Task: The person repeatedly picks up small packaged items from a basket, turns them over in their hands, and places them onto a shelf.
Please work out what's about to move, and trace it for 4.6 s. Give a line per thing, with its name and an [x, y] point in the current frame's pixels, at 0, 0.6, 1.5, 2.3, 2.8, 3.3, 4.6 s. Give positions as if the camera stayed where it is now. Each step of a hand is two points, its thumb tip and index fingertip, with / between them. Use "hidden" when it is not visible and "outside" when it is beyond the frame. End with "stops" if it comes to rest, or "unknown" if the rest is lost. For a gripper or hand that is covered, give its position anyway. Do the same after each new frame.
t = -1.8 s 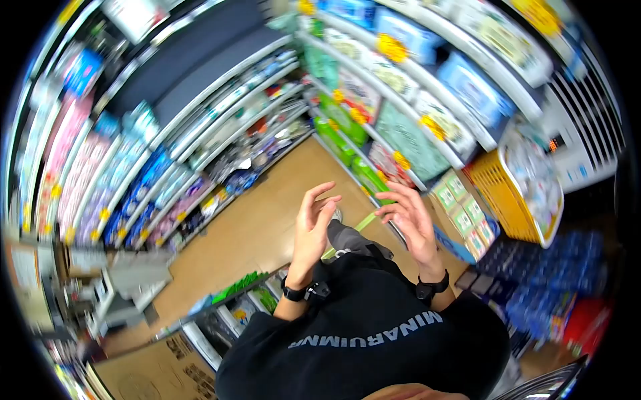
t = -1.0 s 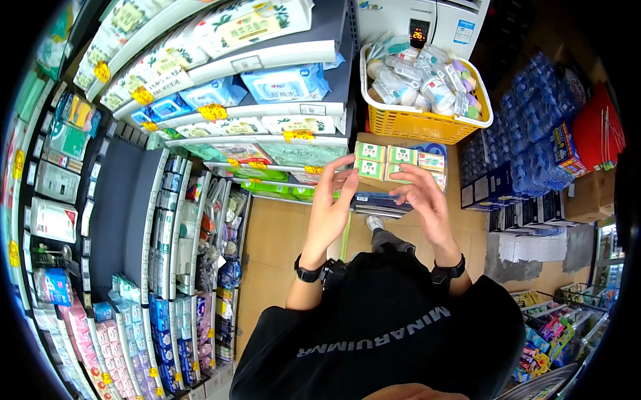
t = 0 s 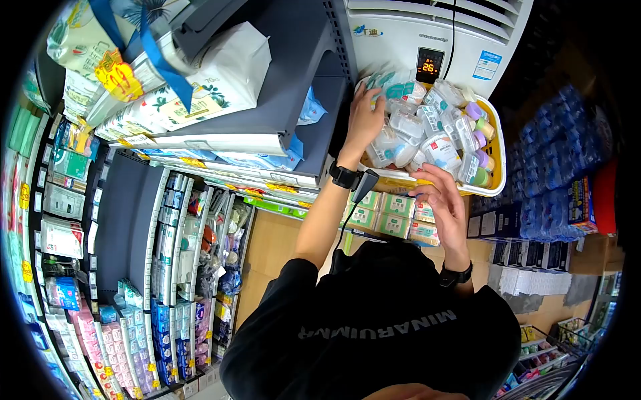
white and teal floss pick packet: [379, 86] [384, 87] [368, 110] [234, 306] [203, 339] [177, 307] [167, 271]
left hand: [382, 98]/[378, 91] [379, 95]/[375, 84] [358, 138]/[357, 117] [239, 318]/[218, 308] [209, 349]/[212, 335] [185, 319]/[186, 305] [179, 288]/[175, 280]
right hand: [431, 196]/[426, 166] [437, 191]/[431, 163] [416, 213]/[411, 182] [269, 307]/[260, 284] [222, 343]/[206, 322] [196, 306]/[179, 295] [181, 267]/[177, 261]

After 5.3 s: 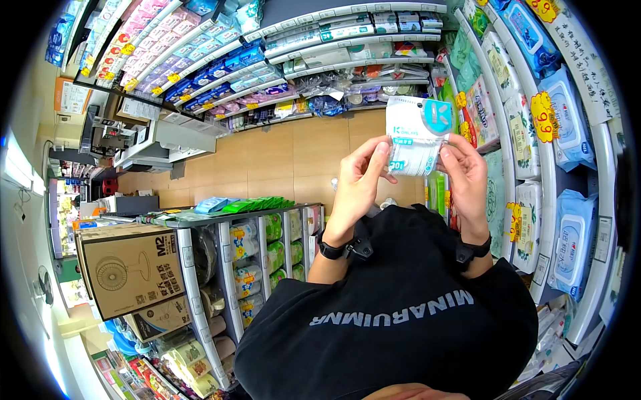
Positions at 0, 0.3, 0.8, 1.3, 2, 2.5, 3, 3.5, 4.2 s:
white and teal floss pick packet: [418, 136] [425, 136] [427, 138] [421, 132] [439, 128] [437, 130] [406, 124] [347, 117] [242, 57]
left hand: [383, 146]/[393, 139] [394, 146]/[403, 139] [403, 147]/[412, 148] [412, 152]/[415, 137] [419, 157]/[423, 140] [418, 157]/[422, 141] [412, 154]/[404, 129] [337, 132]/[351, 129] [241, 71]/[261, 67]
right hand: [444, 151]/[438, 135] [449, 153]/[446, 135] [449, 156]/[451, 134] [434, 159]/[443, 127] [456, 144]/[445, 130] [454, 146]/[442, 130] [418, 161]/[416, 125] [382, 125]/[382, 106] [281, 59]/[282, 55]

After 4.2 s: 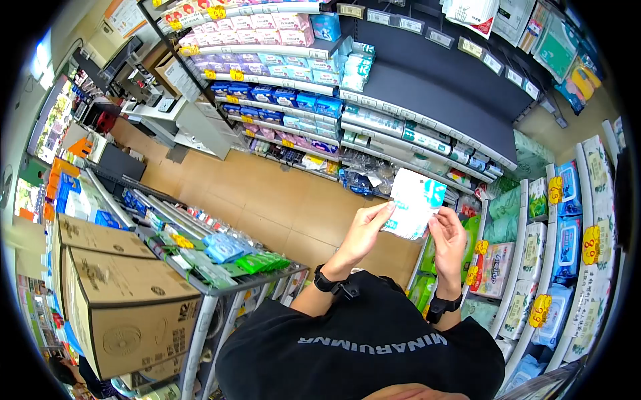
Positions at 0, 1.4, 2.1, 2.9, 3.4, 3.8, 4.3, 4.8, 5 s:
white and teal floss pick packet: [414, 204] [379, 71] [388, 45] [368, 48] stops
left hand: [392, 205]/[405, 206] [367, 84]/[369, 83] [365, 72]/[356, 71] [362, 78]/[354, 80] [363, 77]/[356, 80] [363, 74]/[358, 77] [358, 60]/[359, 55] [373, 107]/[372, 97] [384, 138]/[385, 126]
right hand: [431, 219]/[431, 211] [397, 90]/[396, 87] [397, 52]/[399, 52] [382, 53]/[381, 54] [372, 59]/[375, 56] [378, 52]/[384, 52] [400, 59]/[398, 54] [421, 120]/[422, 106] [437, 162]/[441, 145]

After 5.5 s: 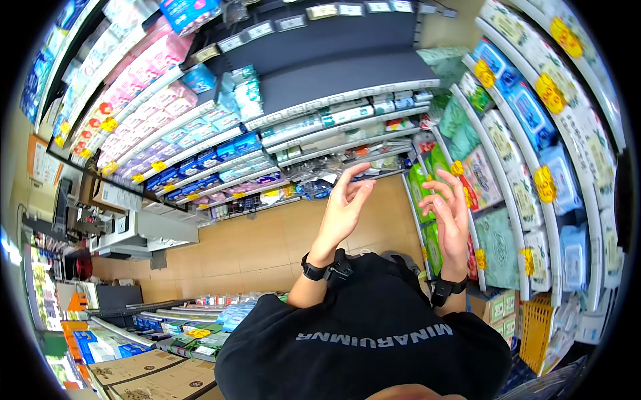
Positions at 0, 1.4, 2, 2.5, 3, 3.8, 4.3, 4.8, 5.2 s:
white and teal floss pick packet: hidden [587, 308] [587, 308] [589, 313] [586, 303] [595, 311] [581, 347] [561, 329] [510, 319]
left hand: [370, 186]/[369, 167] [529, 357]/[541, 345] [560, 350]/[566, 341] [582, 320]/[585, 308] [579, 308]/[583, 299] [589, 314]/[593, 308] [580, 339]/[582, 338] [555, 327]/[561, 322] [499, 327]/[495, 312]
right hand: [437, 197]/[439, 170] [532, 384]/[539, 377] [543, 384]/[548, 378] [554, 379]/[560, 374] [556, 376]/[562, 370] [557, 371]/[563, 362] [567, 364]/[573, 356] [557, 337]/[568, 323] [517, 323]/[529, 301]

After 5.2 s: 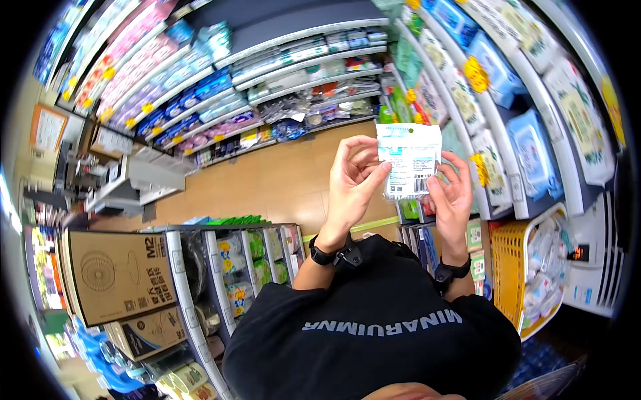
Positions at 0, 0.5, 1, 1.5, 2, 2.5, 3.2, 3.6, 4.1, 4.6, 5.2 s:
white and teal floss pick packet: [409, 161] [313, 141] [307, 132] [318, 105] [337, 101] [337, 99] [346, 91] [346, 94] stops
left hand: [389, 166]/[375, 142] [291, 150]/[303, 141] [279, 141]/[298, 132] [290, 117]/[306, 108] [312, 112]/[326, 103] [327, 108]/[332, 102] [327, 107]/[317, 98] [337, 112]/[343, 113] [341, 114]/[346, 113] [341, 110]/[346, 107] [325, 106]/[345, 106]
right hand: [431, 179]/[443, 152] [337, 155]/[349, 126] [330, 146]/[335, 118] [339, 116]/[341, 90] [355, 110]/[357, 86] [349, 112]/[346, 97] [367, 93]/[360, 89] [368, 95]/[361, 92] [372, 96]/[364, 93] [373, 96]/[370, 84] [371, 97]/[373, 76]

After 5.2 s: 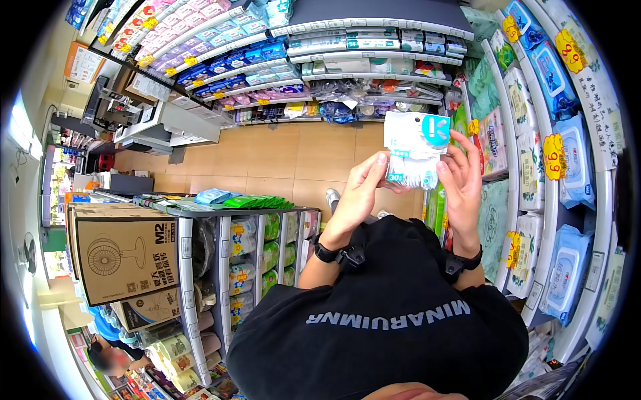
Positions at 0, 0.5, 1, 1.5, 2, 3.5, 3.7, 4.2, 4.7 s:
white and teal floss pick packet: [416, 149] [412, 153] [412, 153] [409, 154] [420, 152] [412, 150] [411, 151] [392, 157] [399, 161]
left hand: [381, 154]/[405, 156] [374, 155]/[399, 156] [376, 155]/[398, 148] [402, 164]/[406, 156] [404, 172]/[395, 154] [386, 171]/[377, 154] [388, 174]/[383, 157] [395, 179]/[393, 164] [376, 169]/[387, 172]
right hand: [440, 163]/[452, 133] [437, 166]/[454, 134] [431, 170]/[433, 153] [417, 179]/[422, 153] [446, 164]/[434, 151] [438, 163]/[427, 150] [436, 165]/[426, 149] [412, 182]/[402, 156] [423, 171]/[423, 152]

